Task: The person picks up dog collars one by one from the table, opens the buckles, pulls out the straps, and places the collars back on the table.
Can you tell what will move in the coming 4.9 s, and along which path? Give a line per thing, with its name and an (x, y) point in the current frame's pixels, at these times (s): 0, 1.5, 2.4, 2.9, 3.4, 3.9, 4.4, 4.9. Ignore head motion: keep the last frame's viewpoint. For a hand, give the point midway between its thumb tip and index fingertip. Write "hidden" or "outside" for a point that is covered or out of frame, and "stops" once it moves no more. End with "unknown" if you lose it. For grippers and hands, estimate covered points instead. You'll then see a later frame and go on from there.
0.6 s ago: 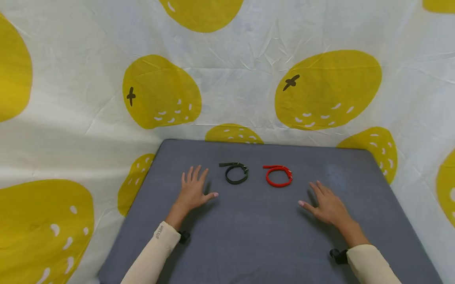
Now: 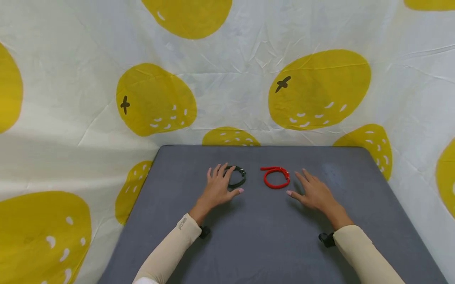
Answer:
red dog collar: (276, 187) (276, 188) (275, 189) (273, 189) (266, 193) (254, 207) (247, 215) (248, 217)
left hand: (243, 178) (276, 169) (274, 175) (270, 172) (265, 171) (253, 185) (253, 200) (256, 206)
right hand: (297, 184) (290, 171) (289, 173) (286, 172) (279, 169) (268, 189) (257, 204) (260, 208)

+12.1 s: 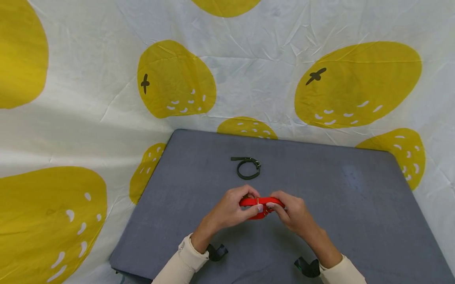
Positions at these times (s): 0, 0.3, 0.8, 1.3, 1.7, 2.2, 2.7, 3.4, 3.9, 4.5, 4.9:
red dog collar: (257, 216) (257, 215) (260, 210) (260, 205) (259, 200) (258, 202) (259, 203) (264, 195) (265, 196) (259, 206) (257, 211)
right hand: (274, 206) (276, 206) (274, 202) (276, 207) (274, 206) (270, 206) (270, 208) (273, 198) (278, 197) (275, 200) (281, 205)

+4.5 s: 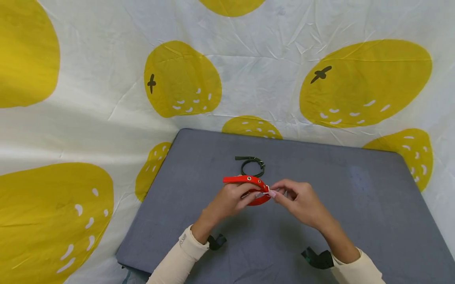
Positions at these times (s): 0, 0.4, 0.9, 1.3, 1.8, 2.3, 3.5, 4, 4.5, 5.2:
red dog collar: (259, 201) (257, 206) (258, 212) (259, 213) (261, 219) stops

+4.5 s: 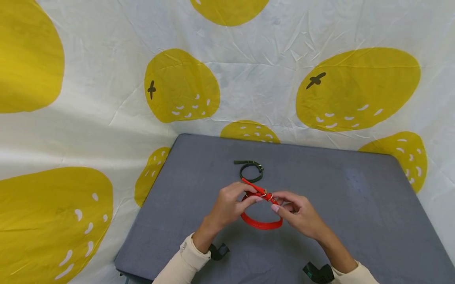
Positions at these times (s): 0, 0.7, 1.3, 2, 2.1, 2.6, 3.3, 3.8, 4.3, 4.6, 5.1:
red dog collar: (262, 226) (261, 224) (262, 222) (259, 218) (259, 218) (262, 228) (266, 233) (266, 231) (267, 239) stops
left hand: (264, 200) (262, 199) (263, 199) (260, 199) (260, 198) (263, 200) (269, 211) stops
right hand: (277, 204) (276, 205) (275, 204) (275, 204) (276, 204) (275, 213) (276, 214) (274, 213) (271, 212) stops

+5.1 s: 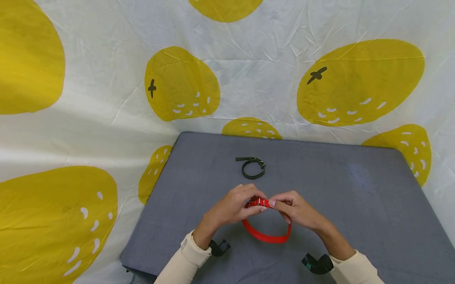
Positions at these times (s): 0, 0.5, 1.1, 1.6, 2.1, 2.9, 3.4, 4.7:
red dog collar: (267, 238) (270, 234) (270, 237) (271, 224) (273, 216) (271, 233) stops
left hand: (269, 207) (266, 205) (264, 205) (260, 201) (240, 198) (229, 213) (221, 216) (211, 221)
right hand: (272, 207) (275, 207) (285, 205) (303, 192) (318, 195) (326, 223) (330, 239) (331, 248)

